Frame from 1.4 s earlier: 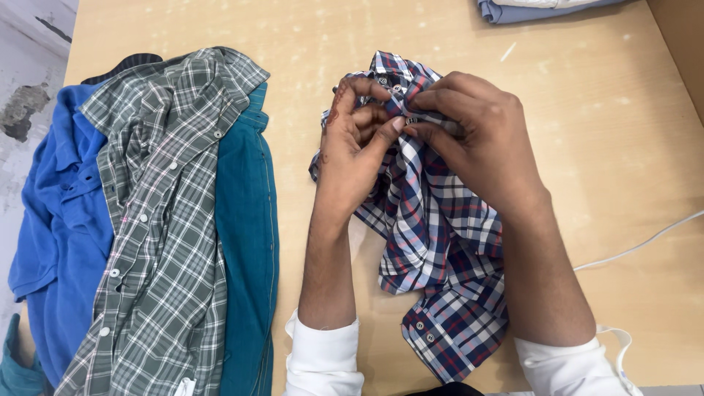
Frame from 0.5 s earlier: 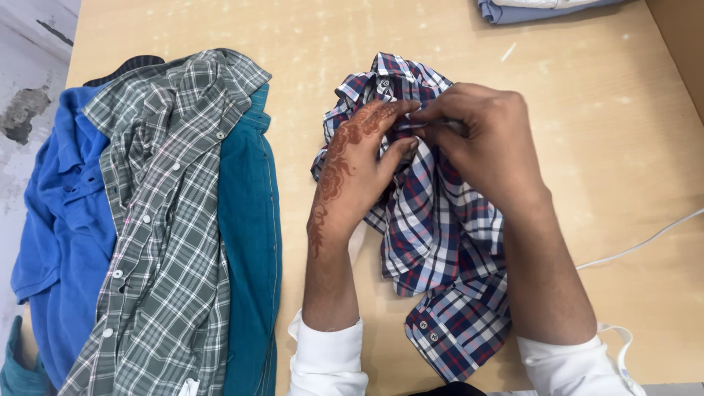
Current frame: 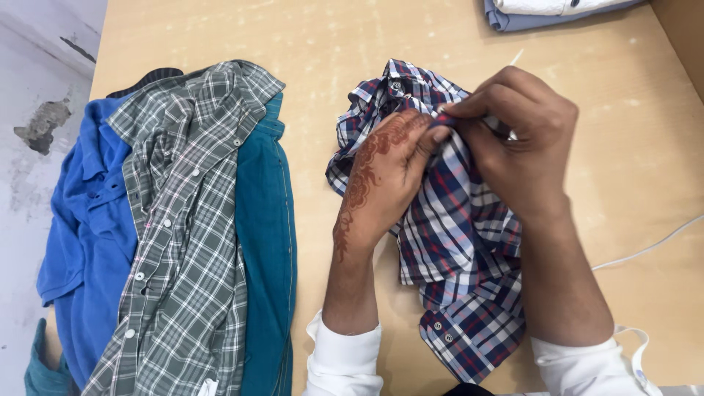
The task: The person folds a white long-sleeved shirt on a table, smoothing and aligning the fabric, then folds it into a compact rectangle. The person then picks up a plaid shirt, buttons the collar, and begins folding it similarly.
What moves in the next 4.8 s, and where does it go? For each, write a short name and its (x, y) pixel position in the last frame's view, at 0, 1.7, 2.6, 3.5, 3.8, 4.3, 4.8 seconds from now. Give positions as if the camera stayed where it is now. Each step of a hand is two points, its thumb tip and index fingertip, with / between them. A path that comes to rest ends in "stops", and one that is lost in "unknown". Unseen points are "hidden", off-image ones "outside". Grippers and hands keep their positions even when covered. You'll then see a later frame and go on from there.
navy, red and white plaid shirt: (453, 225) outside (427, 139) outside (481, 155) (447, 175) (436, 163)
left hand: (445, 131)/(438, 123) outside (276, 145)/(276, 155) outside (263, 52)/(249, 34) (382, 195)/(369, 153) (454, 334)/(453, 303)

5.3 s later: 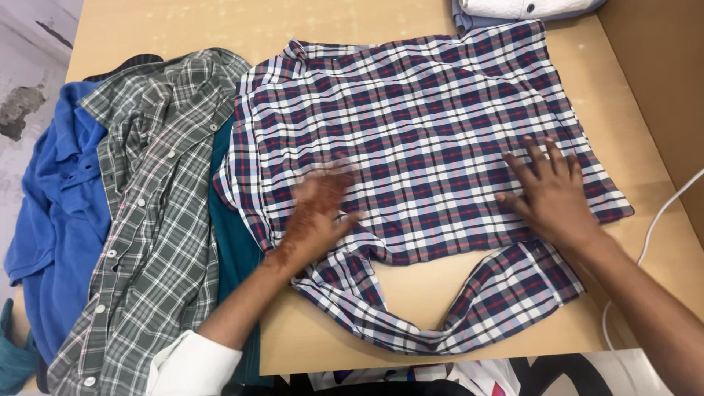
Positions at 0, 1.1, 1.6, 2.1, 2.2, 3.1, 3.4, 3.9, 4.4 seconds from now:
navy, red and white plaid shirt: (424, 160) (425, 179) (418, 192) (406, 148) (407, 153) (410, 155) (408, 147) (409, 137) (414, 136)
left hand: (363, 222)/(356, 175) (338, 156)/(318, 118) (375, 291)/(381, 264) (339, 211)/(355, 193) (343, 225)/(359, 205) (355, 167)/(359, 149) (387, 269)/(403, 232) (285, 103)/(297, 91) (264, 180)/(238, 157)
right hand: (501, 200)/(510, 159) (524, 102)/(545, 72) (536, 288)/(507, 255) (552, 184)/(533, 159) (559, 198)/(543, 183) (546, 126)/(538, 117) (426, 164)/(428, 134) (405, 165)/(406, 141) (407, 163)/(410, 139)

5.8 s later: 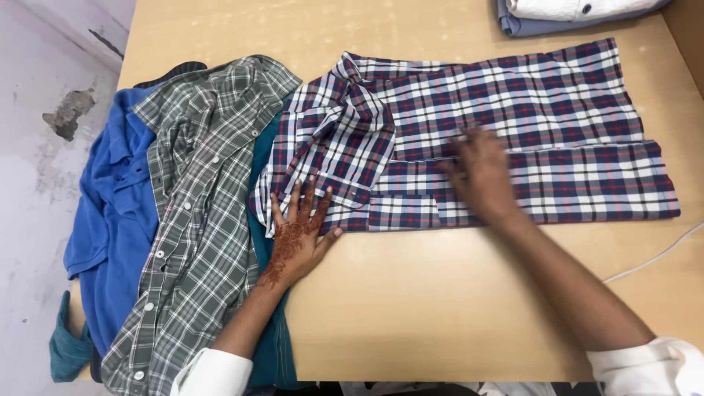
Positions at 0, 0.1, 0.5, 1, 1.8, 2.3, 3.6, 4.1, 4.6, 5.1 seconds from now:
navy, red and white plaid shirt: (451, 141) (451, 141) (459, 141) (468, 153) (455, 148) (456, 144) (461, 176) (454, 177) (456, 182) (470, 190)
left hand: (340, 227)/(329, 188) (333, 223)/(327, 187) (329, 218)/(323, 184) (332, 187)/(315, 163) (339, 226)/(346, 214) (395, 223)/(402, 186) (422, 245)/(428, 205) (414, 174)/(411, 143) (347, 114)/(359, 105) (373, 187)/(379, 180)
right hand: (440, 164)/(451, 138) (391, 192)/(394, 167) (367, 157)/(355, 142) outside (661, 164)/(642, 176) (482, 171)/(480, 140) (451, 175)/(454, 146) (580, 102)/(589, 70) (635, 81)/(630, 72) (682, 142)/(667, 149)

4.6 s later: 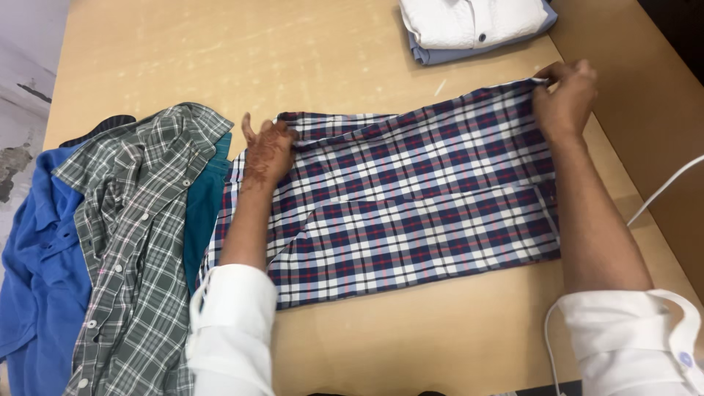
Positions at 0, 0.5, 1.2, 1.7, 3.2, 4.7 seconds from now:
navy, red and white plaid shirt: (401, 204) (412, 212) (406, 217) (411, 223) (397, 227) (395, 219)
left hand: (287, 149)/(298, 138) (316, 223)/(320, 215) (380, 269)/(379, 225) (255, 205)/(224, 152) (252, 194)/(258, 172) (340, 233)/(337, 189)
right hand: (547, 91)/(541, 82) (594, 142)/(584, 150) (476, 146)/(489, 128) (431, 88)/(431, 71) (526, 165)/(528, 115) (528, 168)/(573, 158)

